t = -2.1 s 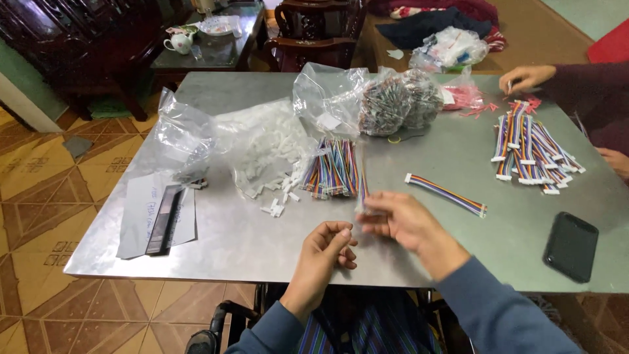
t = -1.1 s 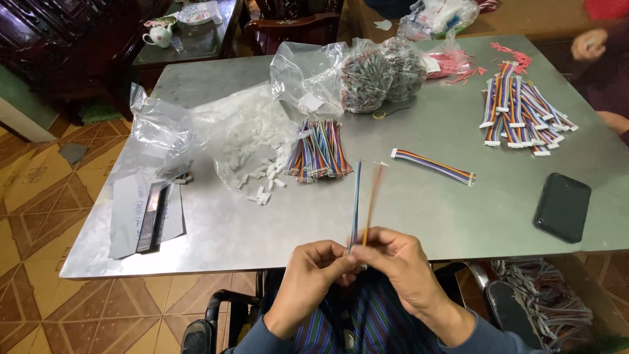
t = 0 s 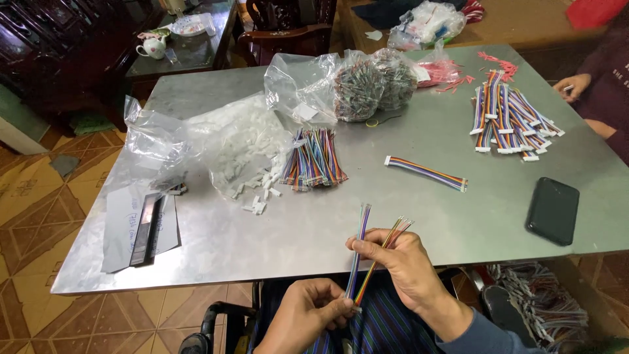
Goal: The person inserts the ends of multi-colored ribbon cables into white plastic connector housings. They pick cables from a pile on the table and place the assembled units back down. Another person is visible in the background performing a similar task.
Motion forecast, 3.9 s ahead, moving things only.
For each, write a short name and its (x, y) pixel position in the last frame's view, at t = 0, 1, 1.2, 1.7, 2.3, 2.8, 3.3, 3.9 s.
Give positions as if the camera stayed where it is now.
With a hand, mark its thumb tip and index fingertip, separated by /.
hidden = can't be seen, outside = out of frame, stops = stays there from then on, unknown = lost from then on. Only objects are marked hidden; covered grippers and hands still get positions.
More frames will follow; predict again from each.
multi-colored ribbon cable: (366, 258) (361, 293) (367, 296) (386, 270) (376, 239) (371, 243) stops
white plastic connector housing: hidden hidden hidden hidden (322, 219) (343, 238) (344, 240) (346, 244)
left hand: (354, 299)/(350, 308) (350, 256)/(347, 261) (354, 258)/(347, 266) (285, 211)/(285, 198) (325, 225)/(321, 224) (340, 238)/(345, 230) (341, 239)/(346, 231) (344, 247)/(349, 235)
right hand: (351, 244)/(348, 246) (342, 264)/(351, 277) (343, 264)/(357, 279) (354, 246)/(357, 252) (356, 240)/(358, 248) (354, 246)/(353, 253) (354, 245)/(359, 259) (355, 253)/(358, 259)

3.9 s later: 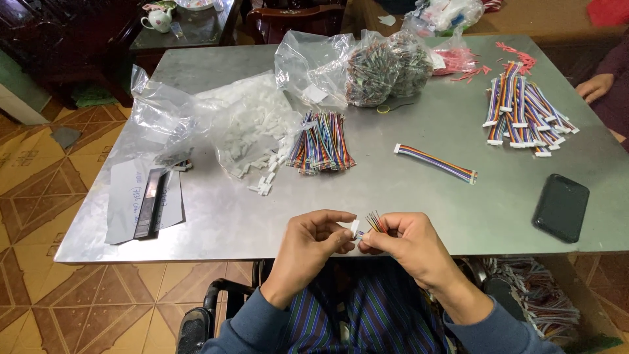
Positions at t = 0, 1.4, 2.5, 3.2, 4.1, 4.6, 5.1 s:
multi-colored ribbon cable: (375, 228) (371, 229) (369, 229) (370, 232) (367, 236) (376, 269) (381, 240)
white plastic connector housing: (354, 228) (354, 225) (355, 223) (358, 224) (355, 226) (356, 225) (383, 195)
left hand: (352, 232)/(358, 220) (351, 220)/(348, 240) (351, 219)/(347, 242) (354, 221)/(353, 238) (351, 222)/(345, 242) (352, 220)/(343, 237) (383, 278)/(379, 285)
right hand: (362, 238)/(364, 244) (359, 235)/(361, 243) (353, 238)/(357, 245) (353, 240)/(363, 248) (353, 238)/(352, 247) (353, 240)/(355, 249) (376, 213)/(376, 218)

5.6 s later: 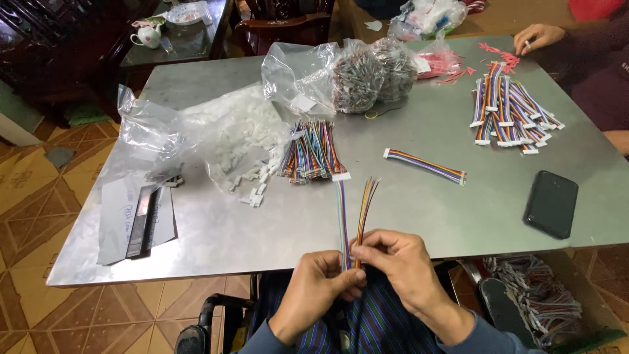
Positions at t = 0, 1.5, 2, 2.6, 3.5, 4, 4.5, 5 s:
multi-colored ribbon cable: (352, 224) (379, 283) (380, 292) (390, 294) (366, 256) (350, 239) (348, 238) (361, 260)
white plastic connector housing: (341, 177) (335, 259) (339, 243) (344, 244) (344, 232) (331, 220) (333, 220) (328, 230)
left hand: (366, 273)/(358, 280) (337, 248)/(341, 242) (337, 237)/(339, 233) (341, 237)/(345, 234) (345, 239)/(345, 227) (334, 228)/(333, 215) (336, 225)/(336, 215) (326, 216)/(330, 229)
right hand: (353, 250)/(355, 255) (356, 239)/(351, 242) (351, 246)/(351, 255) (357, 243)/(357, 253) (353, 236)/(350, 245) (340, 225)/(335, 230) (341, 224)/(337, 230) (335, 232)/(334, 236)

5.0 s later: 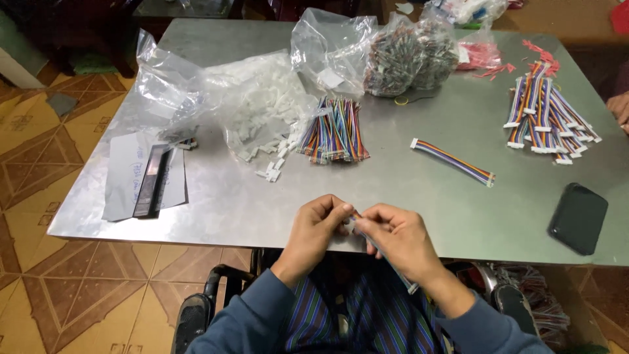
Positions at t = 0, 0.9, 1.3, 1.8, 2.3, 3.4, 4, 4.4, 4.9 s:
multi-colored ribbon cable: (383, 254) (379, 256) (378, 258) (376, 259) (377, 265) (374, 263) (444, 158) (470, 173) (470, 173)
white plastic connector housing: (351, 218) (354, 213) (355, 211) (353, 211) (355, 213) (351, 214) (426, 154) stops
left hand: (352, 203)/(353, 217) (340, 209)/(357, 215) (340, 208)/(359, 214) (353, 220)/(358, 216) (355, 221)/(360, 218) (352, 205)/(344, 222) stops
right hand: (359, 221)/(357, 225) (359, 221)/(361, 233) (362, 218)/(363, 234) (359, 222)/(359, 230) (361, 220)/(360, 235) (355, 232)/(354, 236) (437, 165)/(447, 168) (343, 144)/(360, 148) (373, 148)/(371, 149)

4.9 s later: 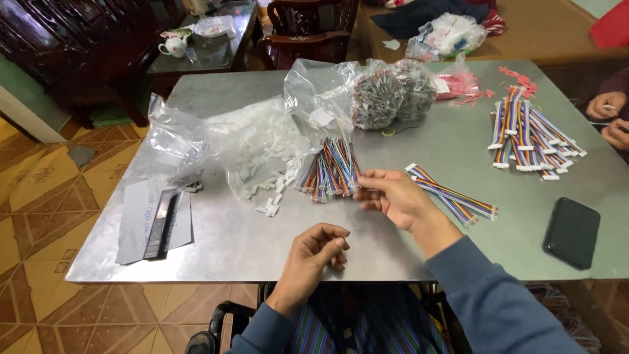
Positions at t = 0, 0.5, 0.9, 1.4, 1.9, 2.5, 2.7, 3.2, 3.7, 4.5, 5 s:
multi-colored ribbon cable: (354, 172) (359, 219) (368, 229) (363, 226) (380, 231) (387, 252) (385, 275) (380, 302) (381, 275) (402, 276) (380, 249)
left hand: (342, 239)/(348, 236) (351, 248)/(354, 260) (365, 269)/(365, 275) (359, 261)/(357, 274) (365, 269)/(367, 279) (373, 294)/(370, 303) (372, 318)/(371, 327) (359, 286)/(353, 273) (355, 263)/(349, 275) (256, 206)/(257, 204) (352, 249)/(349, 244)
right hand: (359, 180)/(358, 181) (360, 250)/(359, 249) (365, 247)/(370, 255) (359, 261)/(363, 269) (362, 264)/(359, 256) (370, 266)/(379, 271) (375, 256)/(379, 262) (362, 271)/(384, 281) (359, 275)/(367, 284) (374, 251)/(375, 259) (365, 251)/(365, 256)

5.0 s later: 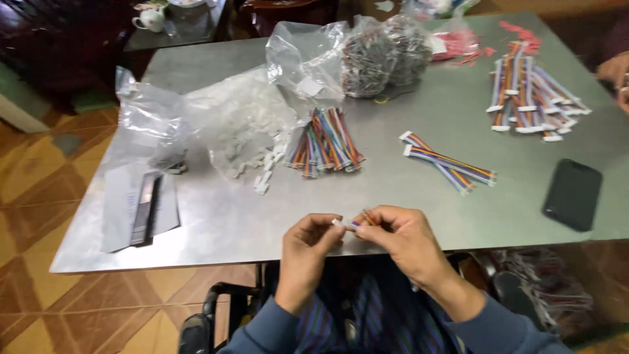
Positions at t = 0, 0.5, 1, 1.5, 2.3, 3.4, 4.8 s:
multi-colored ribbon cable: (371, 224) (358, 224) (356, 229) (360, 225) stops
right hand: (356, 227)/(356, 232) (352, 231)/(352, 237) (348, 233)/(354, 244) (353, 237)/(359, 245) (353, 239)/(360, 244) (352, 234)/(354, 240) (352, 230)/(349, 232)

